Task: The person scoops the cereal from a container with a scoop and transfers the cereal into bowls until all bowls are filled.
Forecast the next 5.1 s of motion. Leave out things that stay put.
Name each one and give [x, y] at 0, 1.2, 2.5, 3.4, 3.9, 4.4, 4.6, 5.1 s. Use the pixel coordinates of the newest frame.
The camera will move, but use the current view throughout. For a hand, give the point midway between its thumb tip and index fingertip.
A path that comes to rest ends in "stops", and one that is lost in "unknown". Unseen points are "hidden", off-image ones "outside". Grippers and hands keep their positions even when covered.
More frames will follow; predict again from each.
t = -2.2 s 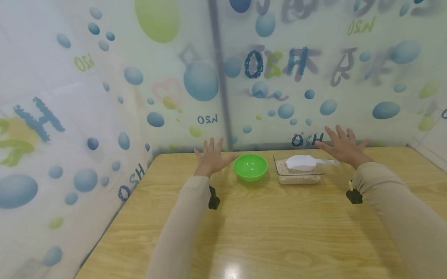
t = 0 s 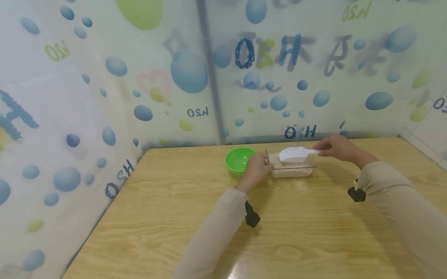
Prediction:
white plastic scoop: [298, 154] [309, 148] [299, 152] [292, 156] [294, 154] [297, 151] [298, 150] [296, 144]
left hand: [266, 166] [264, 167] [264, 167] [267, 167] [266, 166] [268, 163] [266, 163] [252, 155]
right hand: [313, 151] [320, 137] [311, 147] [303, 153] [306, 151] [312, 149] [313, 147] [311, 142]

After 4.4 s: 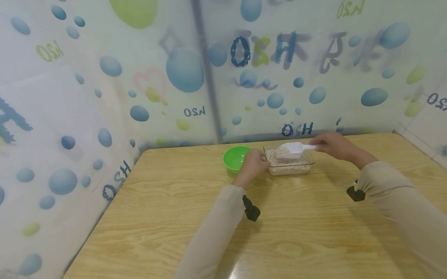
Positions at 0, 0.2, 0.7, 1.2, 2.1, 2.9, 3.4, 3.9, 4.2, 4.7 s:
white plastic scoop: [294, 149] [295, 147] [293, 142] [281, 140] [256, 147] [249, 152] [245, 154] [245, 155] [245, 154] [248, 150]
left hand: [265, 161] [263, 161] [250, 154] [231, 151] [221, 156] stops
right hand: [309, 146] [310, 145] [308, 139] [297, 137] [270, 142] [259, 143] [252, 146] [251, 146] [252, 146] [254, 142]

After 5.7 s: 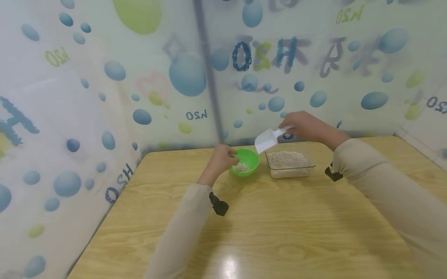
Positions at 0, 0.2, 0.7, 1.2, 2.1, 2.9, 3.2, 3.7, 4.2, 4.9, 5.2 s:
white plastic scoop: [269, 139] [280, 138] [301, 143] [308, 144] [308, 146] [302, 149] [301, 150] [297, 154] [294, 154] [298, 153] [298, 153]
left hand: [234, 157] [244, 157] [261, 160] [264, 165] [262, 164] stops
right hand: [280, 131] [292, 130] [313, 135] [318, 135] [316, 137] [312, 140] [311, 144] [306, 149] [307, 150] [313, 150] [315, 150]

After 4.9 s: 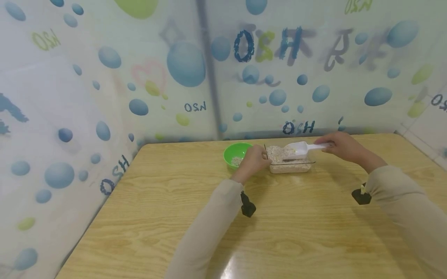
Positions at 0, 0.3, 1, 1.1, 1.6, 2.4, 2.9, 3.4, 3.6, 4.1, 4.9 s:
white plastic scoop: [299, 150] [299, 149] [294, 142] [293, 142] [280, 142] [265, 143] [259, 144] [256, 144] [256, 144] [257, 146] [254, 147]
left hand: [262, 159] [261, 158] [253, 150] [251, 149] [230, 149] [223, 156] stops
right hand: [315, 146] [316, 147] [311, 142] [308, 141] [296, 139] [279, 138] [271, 137] [267, 135] [268, 134] [268, 135] [264, 137]

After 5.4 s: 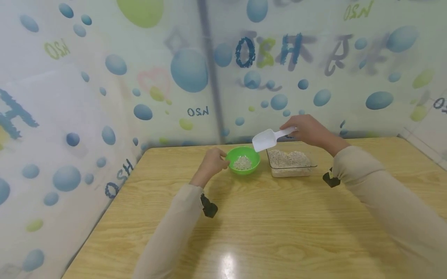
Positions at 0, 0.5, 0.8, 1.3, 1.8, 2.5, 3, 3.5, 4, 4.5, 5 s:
white plastic scoop: [268, 139] [299, 142] [310, 146] [314, 146] [311, 151] [305, 156] [306, 158] [304, 158] [303, 159] [304, 158] [304, 156]
left hand: [224, 159] [236, 157] [254, 158] [263, 164] [265, 165] [265, 164] [266, 163] [266, 164] [265, 164] [266, 165] [268, 167]
right hand: [283, 133] [313, 134] [321, 135] [321, 135] [318, 139] [316, 148] [319, 152] [319, 153] [317, 156] [320, 156] [322, 155]

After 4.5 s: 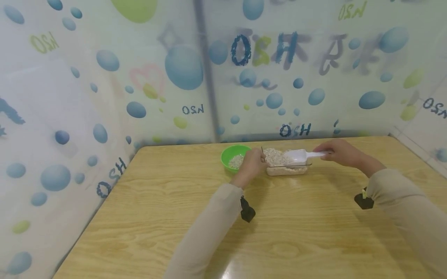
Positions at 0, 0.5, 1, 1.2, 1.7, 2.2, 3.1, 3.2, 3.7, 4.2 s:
white plastic scoop: [299, 157] [299, 154] [297, 148] [293, 144] [271, 142] [254, 144] [243, 149] [244, 147] [251, 144] [258, 141]
left hand: [261, 163] [264, 166] [259, 159] [255, 155] [232, 152] [218, 154] stops
right hand: [314, 155] [316, 154] [315, 148] [309, 145] [288, 141] [269, 142] [254, 142] [255, 140] [261, 137] [269, 134]

